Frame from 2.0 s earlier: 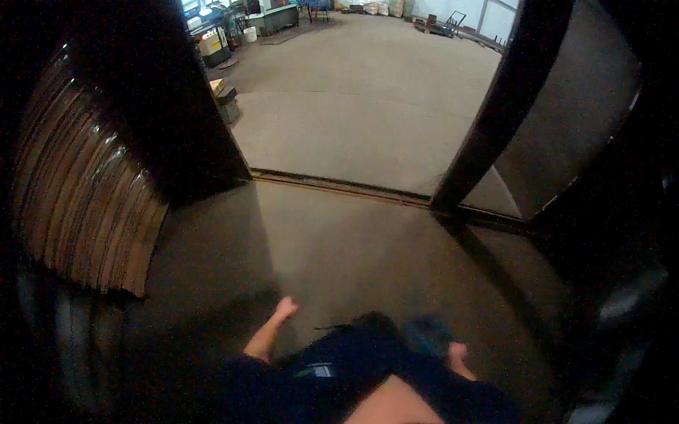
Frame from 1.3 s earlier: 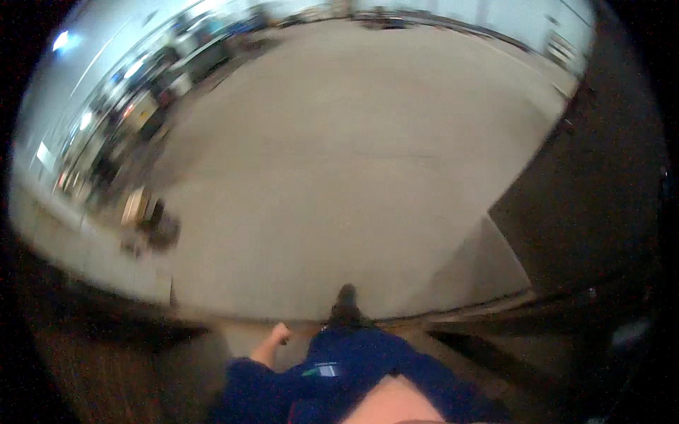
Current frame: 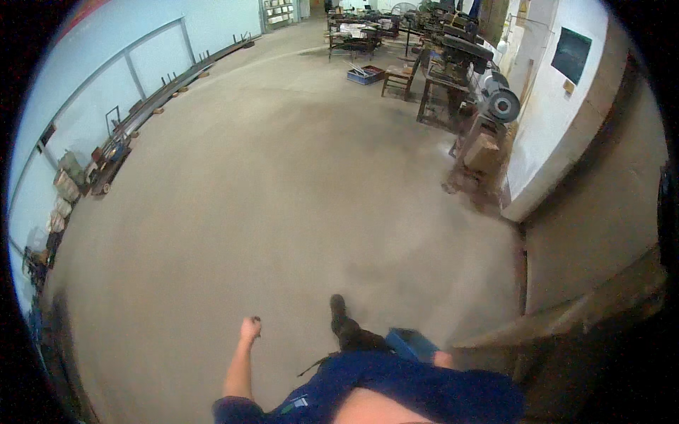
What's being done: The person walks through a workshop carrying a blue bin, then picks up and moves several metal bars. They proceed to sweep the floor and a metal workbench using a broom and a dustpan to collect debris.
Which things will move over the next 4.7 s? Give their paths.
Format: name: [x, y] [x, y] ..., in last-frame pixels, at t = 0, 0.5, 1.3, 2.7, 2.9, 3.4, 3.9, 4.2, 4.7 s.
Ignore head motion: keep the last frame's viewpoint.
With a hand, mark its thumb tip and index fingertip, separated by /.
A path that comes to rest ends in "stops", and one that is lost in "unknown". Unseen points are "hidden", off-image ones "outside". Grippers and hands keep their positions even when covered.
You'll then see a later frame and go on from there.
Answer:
empty blue plastic bin: [412, 344] [368, 216] [339, 106] [307, 25] [314, 24] [335, 23] [360, 25] [378, 28] [412, 30]
left hand: [259, 325]/[262, 322] [244, 197]/[246, 196] [288, 14]/[289, 14] [297, 24]/[298, 27] [306, 22]/[308, 24] [331, 22]/[331, 26] [357, 24]/[357, 26] [373, 25]/[373, 26] [404, 29]/[404, 30]
right hand: [432, 356]/[433, 355] [377, 207]/[379, 210] [341, 98]/[344, 100] [313, 25]/[313, 25] [318, 25]/[318, 26] [338, 23]/[338, 23] [361, 24]/[362, 24] [378, 22]/[379, 23] [398, 29]/[398, 30]

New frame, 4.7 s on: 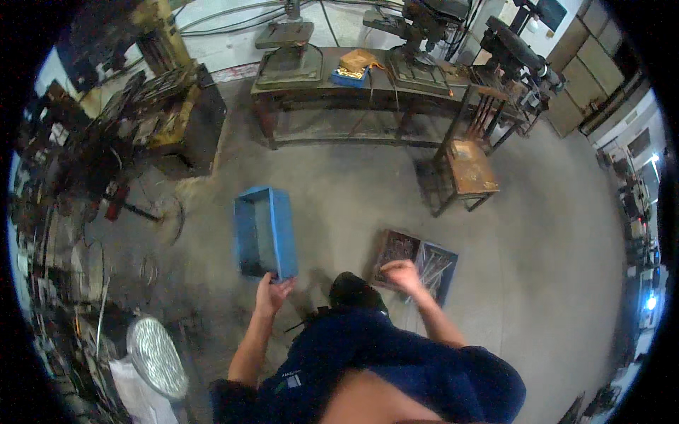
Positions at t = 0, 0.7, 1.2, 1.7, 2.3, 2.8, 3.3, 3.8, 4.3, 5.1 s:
empty blue plastic bin: [264, 233] [313, 83] [330, 96] [331, 87] [350, 67] [340, 97] [311, 252] [407, 412] outside outside
blue bin of brass parts: [351, 73] [351, 73] [351, 73] [351, 73] [370, 82] [362, 106] [335, 227] [389, 392] outside outside
left hand: [273, 274]/[282, 275] [324, 106]/[330, 107] [333, 113]/[335, 118] [342, 97]/[343, 99] [349, 81]/[348, 85] [349, 119]/[350, 123] [350, 266]/[346, 267] [439, 390]/[436, 392] outside outside
right hand: [389, 274]/[384, 271] [386, 103]/[385, 103] [373, 67]/[372, 68] [366, 63]/[364, 63] [364, 64]/[363, 68] [349, 81]/[348, 87] [277, 216]/[282, 221] [367, 422]/[369, 420] outside outside

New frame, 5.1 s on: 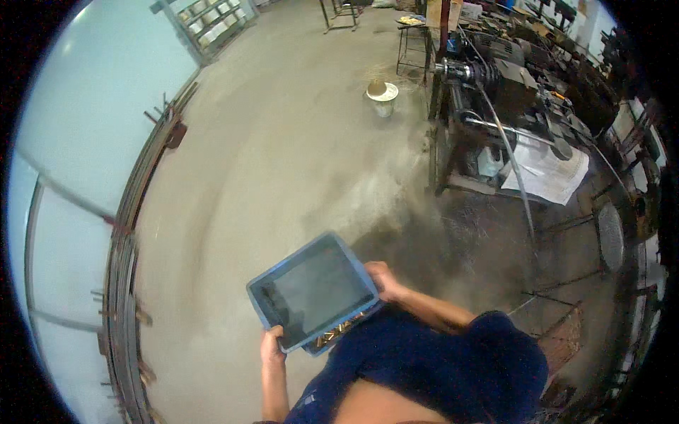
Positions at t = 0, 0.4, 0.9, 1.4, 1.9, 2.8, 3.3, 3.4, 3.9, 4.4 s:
empty blue plastic bin: [313, 290] [274, 167] [287, 71] [315, 29] [350, 6] outside outside outside outside [468, 1]
blue bin of brass parts: [337, 333] [283, 211] [279, 104] hidden hidden outside [438, 3] [442, 5] [455, 9] [457, 9]
left hand: [279, 328]/[282, 318] [242, 186]/[248, 182] [264, 77]/[267, 77] [297, 31]/[300, 32] [337, 5]/[339, 7] outside outside outside outside [463, 0]/[465, 4]
right hand: [361, 269]/[361, 272] [312, 150]/[311, 154] [314, 75]/[314, 77] [333, 26]/[333, 27] [367, 11]/[365, 12] outside outside outside outside [468, 5]/[470, 8]

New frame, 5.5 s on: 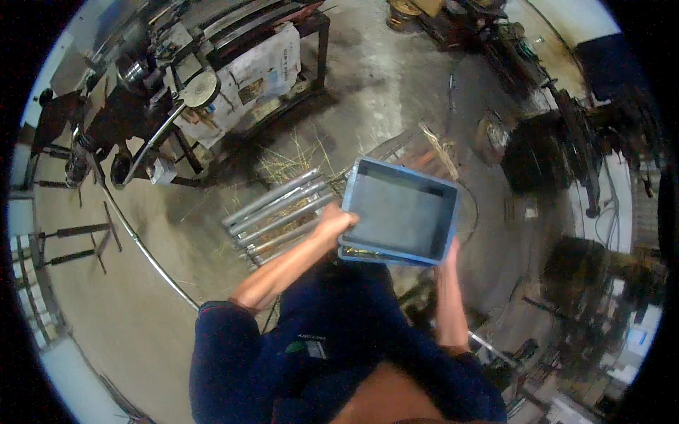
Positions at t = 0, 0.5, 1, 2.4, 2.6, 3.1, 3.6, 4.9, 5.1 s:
empty blue plastic bin: [399, 211] [432, 158] [438, 152] [436, 145] [444, 107] [447, 84] [461, 84] hidden hidden
blue bin of brass parts: [371, 253] [412, 205] [411, 202] hidden [433, 145] [434, 110] [445, 105] hidden hidden
slatted metal-frame stool with ties: [421, 155] [421, 155] [421, 155] [414, 124] [385, 122] [408, 106] [419, 100] hidden hidden
left hand: [355, 219]/[356, 208] [388, 185]/[387, 182] [392, 180]/[388, 179] [352, 165]/[368, 164] [368, 117]/[377, 122] [380, 88]/[387, 98] [325, 140]/[325, 144] [296, 200]/[291, 201] [292, 206]/[285, 208]
right hand: [449, 227]/[440, 224] [453, 155]/[448, 157] [466, 181]/[463, 176] [461, 126]/[454, 122] [470, 107]/[465, 109] [482, 99]/[477, 102] [442, 148]/[438, 150] [273, 94]/[272, 96] [280, 99]/[280, 102]

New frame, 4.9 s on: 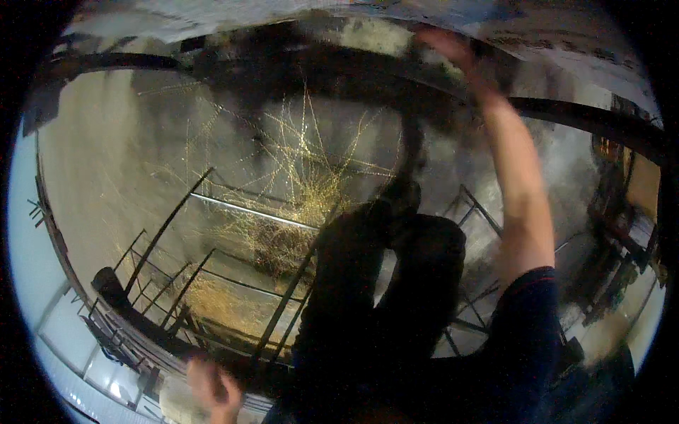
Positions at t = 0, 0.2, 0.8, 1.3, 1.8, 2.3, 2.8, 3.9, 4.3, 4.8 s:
stool with gray tubular slats: [149, 341] [149, 341] [149, 341] [149, 341] [149, 341] [149, 341] [149, 341] [184, 333] [180, 398] outside
left hand: [216, 367]/[208, 357] [202, 375]/[190, 363] unknown
right hand: [422, 29]/[415, 26] [422, 53]/[415, 53] [410, 57]/[408, 54] [454, 51]/[451, 47] [447, 53]/[444, 48] [417, 95]/[408, 85] [218, 306]/[210, 290] [205, 317]/[212, 306] [212, 398]/[213, 391] outside

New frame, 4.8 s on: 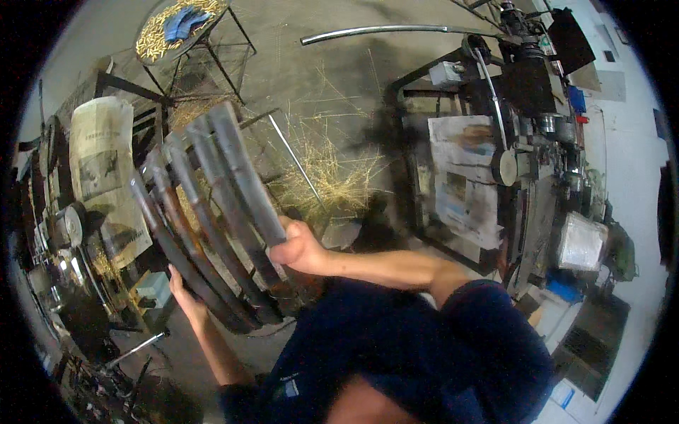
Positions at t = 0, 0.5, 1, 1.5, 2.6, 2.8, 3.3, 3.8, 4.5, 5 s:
stool with gray tubular slats: [215, 220] [245, 302] [227, 355] [255, 331] [295, 312] [302, 276] [297, 227] [303, 237] [283, 290] [291, 277]
left hand: [172, 267]/[184, 256] [231, 366]/[234, 348] [230, 402]/[224, 383] [252, 389]/[246, 370] [305, 366]/[297, 347] [314, 334]/[308, 318] [287, 302]/[286, 288] [310, 306]/[300, 295] [307, 345]/[300, 333] [332, 323]/[328, 313]
right hand: [273, 250]/[260, 229] [297, 296]/[286, 284] [276, 334]/[263, 323] [297, 308]/[294, 298] [329, 277]/[325, 269] [326, 245]/[325, 236] [330, 205]/[330, 200] [330, 209]/[334, 200] [310, 258]/[304, 254] [310, 244]/[303, 239]

